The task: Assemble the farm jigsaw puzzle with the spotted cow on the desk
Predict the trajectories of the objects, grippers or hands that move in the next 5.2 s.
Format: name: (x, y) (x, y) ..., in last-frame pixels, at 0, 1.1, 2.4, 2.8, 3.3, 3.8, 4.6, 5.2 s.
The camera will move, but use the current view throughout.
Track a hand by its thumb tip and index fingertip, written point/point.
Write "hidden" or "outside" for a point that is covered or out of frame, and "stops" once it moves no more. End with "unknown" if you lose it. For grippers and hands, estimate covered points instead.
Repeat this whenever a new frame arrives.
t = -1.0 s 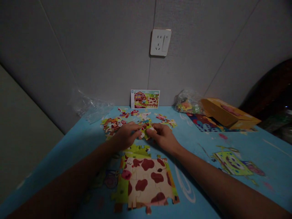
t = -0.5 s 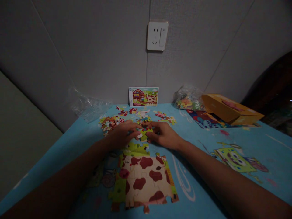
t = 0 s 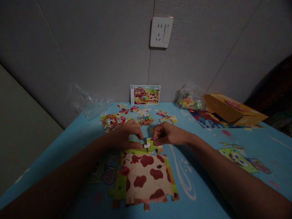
left hand: (142, 149)/(142, 141) (146, 156)/(150, 152) (146, 155)/(148, 153) (145, 149)/(145, 152) (137, 141)/(140, 145) (136, 140)/(139, 144) stops
right hand: (156, 146)/(157, 142) (159, 148)/(157, 142) (155, 150)/(163, 144) (155, 150)/(164, 144) (164, 151)/(155, 142) (165, 151)/(155, 143) (163, 146)/(155, 144) (193, 189)/(172, 188)

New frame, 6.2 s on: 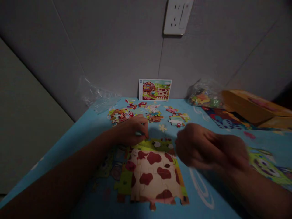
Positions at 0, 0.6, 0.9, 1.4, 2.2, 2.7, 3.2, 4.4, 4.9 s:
pink and brown pig puzzle piece: hidden hidden hidden hidden (139, 106) (137, 110) (136, 109) (140, 111) (151, 124)
left hand: (145, 135)/(148, 140) (147, 130)/(151, 122) (146, 130)/(150, 123) (148, 130)/(155, 114) (137, 108)/(135, 103) (138, 111)/(135, 111) (136, 108)/(134, 113) (135, 108)/(137, 109) (147, 123)/(150, 121)
right hand: (170, 142)/(178, 152) (158, 125)/(155, 121) (157, 126)/(159, 125) (160, 120)/(161, 115) (163, 115)/(159, 109) (161, 119)/(157, 113) (162, 120)/(158, 110) (164, 119)/(158, 110) (157, 126)/(151, 117)

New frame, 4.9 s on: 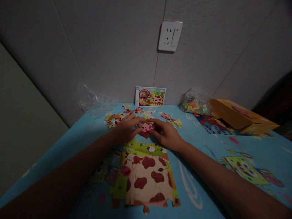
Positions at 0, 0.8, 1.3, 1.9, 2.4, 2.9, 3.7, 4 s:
pink and brown pig puzzle piece: (146, 130) (147, 132) (147, 133) (147, 134) (147, 134) (148, 135) (146, 133) (145, 136)
left hand: (142, 128)/(145, 126) (143, 131)/(147, 129) (143, 133)/(151, 128) (145, 132)/(148, 130) (145, 133)/(142, 133) (146, 134)/(142, 135) (141, 128)/(147, 129) (141, 130)/(146, 133)
right hand: (151, 131)/(146, 123) (149, 135)/(155, 137) (150, 130)/(151, 135) (151, 132)/(153, 138) (151, 133)/(153, 138) (149, 136)/(157, 142) (151, 131)/(156, 138) (150, 134)/(154, 138)

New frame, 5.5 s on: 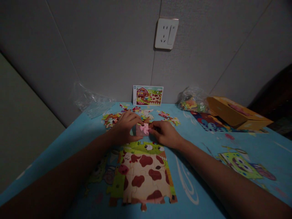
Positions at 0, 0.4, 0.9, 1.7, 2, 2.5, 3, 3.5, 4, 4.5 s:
pink and brown pig puzzle piece: (143, 129) (142, 130) (164, 112) (154, 120) stops
pale blue puzzle piece with red tractor: hidden hidden (165, 124) (165, 123) (165, 122) (156, 127) (154, 135) (155, 136) (154, 137) (154, 138)
left hand: (142, 136)/(143, 126) (142, 138)/(140, 128) (140, 128)/(142, 123) (139, 131)/(143, 126) (140, 134)/(144, 129) (144, 140)/(150, 121) (146, 150)/(154, 135) (146, 152)/(154, 140) (145, 152)/(155, 140) (146, 153)/(152, 144)
right hand: (150, 131)/(149, 133) (149, 132)/(148, 133) (167, 114)/(166, 115) (166, 124)/(170, 119) (169, 119)/(170, 119) (159, 124)/(159, 124) (157, 133)/(158, 132) (157, 133)/(158, 132) (156, 134)/(157, 132) (156, 135)/(156, 129)

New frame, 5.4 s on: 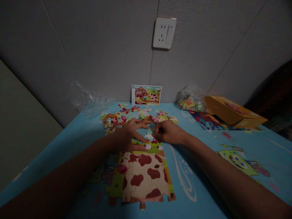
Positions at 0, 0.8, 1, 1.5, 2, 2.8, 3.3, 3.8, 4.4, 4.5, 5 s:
left hand: (145, 150)/(148, 145) (145, 148)/(148, 144) (144, 148)/(148, 144) (144, 147)/(148, 145) (144, 146)/(148, 145) (143, 145)/(148, 145) (144, 145)/(148, 144) (143, 145)/(148, 145) (143, 145)/(148, 145) (143, 145)/(148, 145) (138, 130)/(141, 127)
right hand: (155, 136)/(158, 137) (156, 143)/(158, 141) (156, 142)/(158, 141) (154, 141)/(158, 141) (157, 141)/(162, 140) (162, 142)/(167, 139) (160, 142)/(165, 141) (160, 141)/(167, 141) (162, 140)/(168, 140) (163, 140)/(169, 140) (162, 120)/(162, 119)

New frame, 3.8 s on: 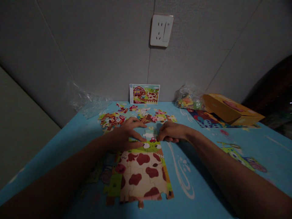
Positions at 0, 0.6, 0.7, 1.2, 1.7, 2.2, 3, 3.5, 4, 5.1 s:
yellow-green and cream puzzle piece: hidden (161, 117) (161, 117) (161, 117) (156, 118) (147, 120) (144, 124) (144, 130) (144, 127) (155, 129)
left hand: (141, 145)/(146, 144) (141, 144)/(147, 144) (141, 144)/(146, 144) (137, 129)/(139, 126) (136, 130)/(140, 123) (138, 128)/(139, 113) (142, 131)/(138, 128) (143, 138)/(140, 139) (142, 135)/(142, 137) (132, 122)/(140, 123)
right hand: (159, 140)/(165, 140) (161, 139)/(167, 139) (161, 139)/(167, 139) (160, 118)/(161, 118) (159, 121)/(159, 118) (155, 121)/(151, 115) (151, 123)/(148, 113) (150, 125)/(146, 115) (150, 126)/(146, 116) unknown

